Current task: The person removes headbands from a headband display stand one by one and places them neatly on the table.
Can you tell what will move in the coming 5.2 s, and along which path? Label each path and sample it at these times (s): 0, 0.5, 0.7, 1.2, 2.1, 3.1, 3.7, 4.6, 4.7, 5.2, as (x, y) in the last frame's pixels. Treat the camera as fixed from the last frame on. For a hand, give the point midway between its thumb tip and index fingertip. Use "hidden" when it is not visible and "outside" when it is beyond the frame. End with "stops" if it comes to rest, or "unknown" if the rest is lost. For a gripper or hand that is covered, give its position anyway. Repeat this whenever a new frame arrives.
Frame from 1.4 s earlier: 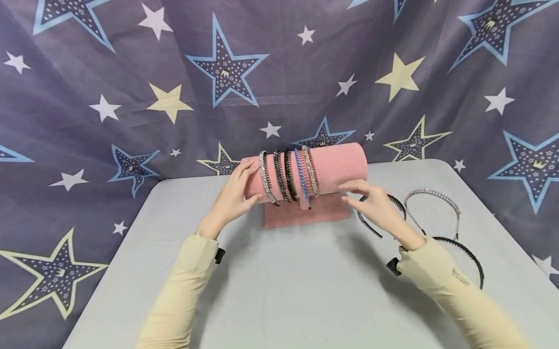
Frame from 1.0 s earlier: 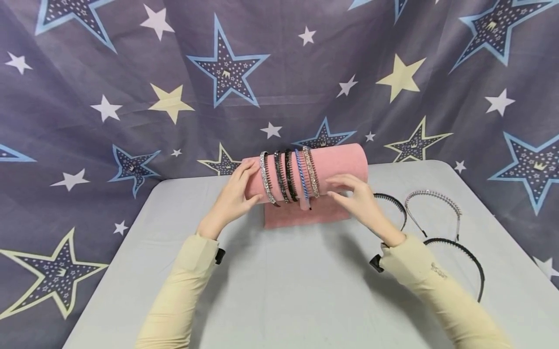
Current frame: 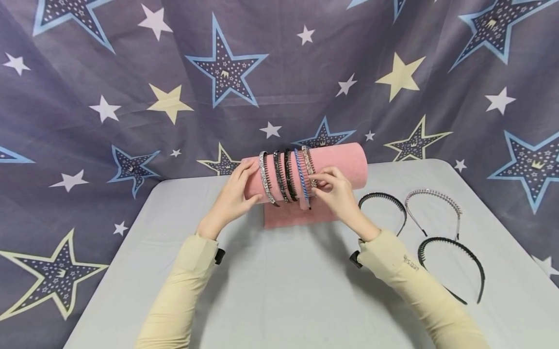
rose-gold rhinestone headband: (311, 168) (310, 168) (312, 167) (319, 163) (323, 159) (329, 160) (345, 156) (360, 153) (362, 152) (377, 147)
right hand: (306, 183) (305, 182) (308, 180) (314, 177) (319, 173) (323, 169) (339, 167) (352, 162) (355, 162) (371, 162)

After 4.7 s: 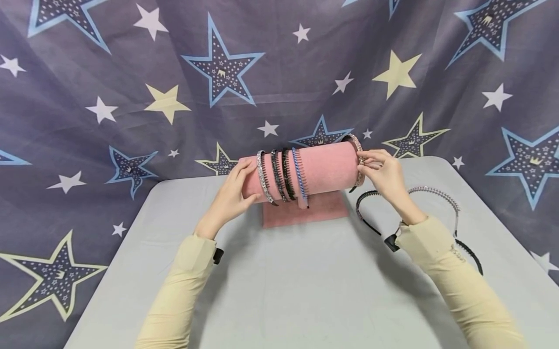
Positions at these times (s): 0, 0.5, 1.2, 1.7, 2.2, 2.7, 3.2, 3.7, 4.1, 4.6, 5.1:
rose-gold rhinestone headband: (359, 150) (373, 143) (387, 154) (390, 178) (387, 193) (384, 206) (385, 218) (385, 227) (387, 233) stops
right hand: (352, 160) (369, 160) (395, 173) (402, 193) (404, 206) (400, 218) (399, 229) (400, 237) (400, 242) stops

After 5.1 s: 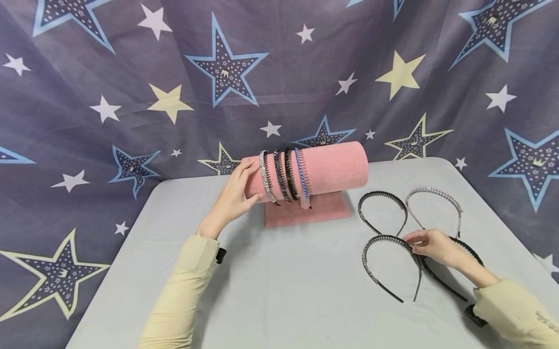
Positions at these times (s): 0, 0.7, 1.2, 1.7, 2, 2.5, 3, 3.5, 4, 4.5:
right hand: (401, 244) (373, 213) (347, 197) (326, 189) (316, 185) (303, 182) (297, 181) (295, 180) (297, 178) (303, 175)

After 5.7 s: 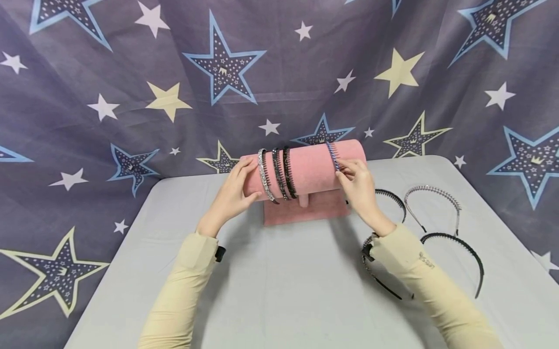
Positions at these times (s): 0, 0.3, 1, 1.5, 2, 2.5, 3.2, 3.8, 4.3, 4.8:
blue beaded headband: (334, 157) (341, 154) (351, 152) (361, 148) (379, 140) (386, 144) (377, 180) (351, 198) (333, 212) (328, 220)
right hand: (331, 166) (339, 163) (350, 159) (359, 155) (379, 151) (397, 160) (392, 190) (369, 207) (349, 218) (342, 225)

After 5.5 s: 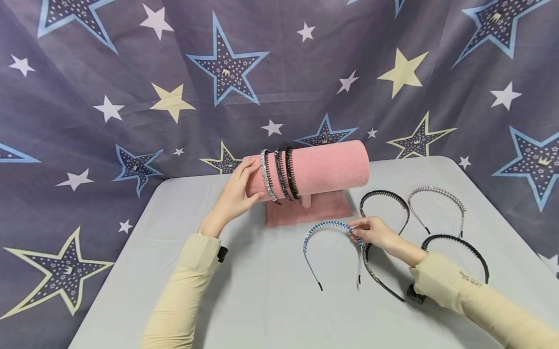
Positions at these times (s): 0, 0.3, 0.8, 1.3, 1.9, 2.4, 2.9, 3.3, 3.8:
right hand: (345, 228) (345, 229) (345, 231) (342, 219) (341, 188) (339, 164) stops

